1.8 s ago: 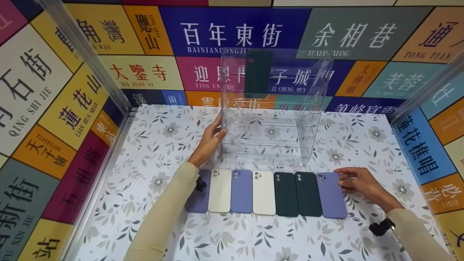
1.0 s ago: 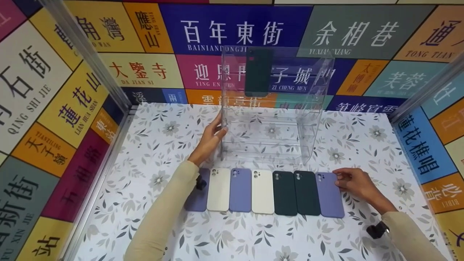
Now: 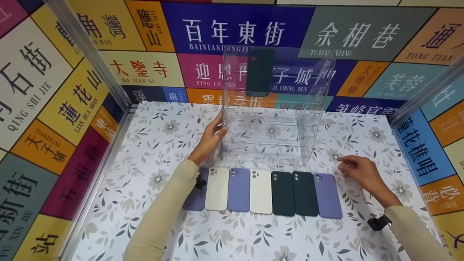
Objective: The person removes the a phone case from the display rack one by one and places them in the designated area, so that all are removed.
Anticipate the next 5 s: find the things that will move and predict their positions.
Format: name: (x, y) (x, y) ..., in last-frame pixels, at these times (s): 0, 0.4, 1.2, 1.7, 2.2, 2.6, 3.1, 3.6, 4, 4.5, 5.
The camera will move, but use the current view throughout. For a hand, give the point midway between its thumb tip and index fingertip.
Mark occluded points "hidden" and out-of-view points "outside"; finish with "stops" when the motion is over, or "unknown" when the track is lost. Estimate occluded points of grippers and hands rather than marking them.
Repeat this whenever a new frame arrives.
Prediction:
dark green phone case: (260, 72) (260, 72) (260, 72) (260, 72) (260, 72) (260, 72) (260, 72) (260, 72) (259, 72) (260, 72) (271, 66)
right hand: (343, 160) (348, 141) (345, 112) (335, 98) (319, 87) (307, 80) (294, 68) (282, 59) (275, 52) (275, 55) (289, 51)

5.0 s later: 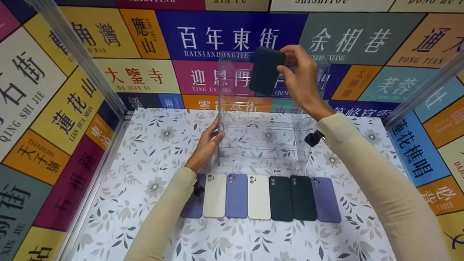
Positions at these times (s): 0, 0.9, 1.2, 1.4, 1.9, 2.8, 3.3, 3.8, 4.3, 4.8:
dark green phone case: (266, 72) (285, 98) (290, 107) (293, 113) (305, 125) (316, 151) (323, 162) (331, 179) (341, 190) (349, 196)
right hand: (284, 57) (304, 84) (309, 94) (313, 99) (324, 111) (333, 132) (339, 142) (343, 155) (352, 166) (357, 173)

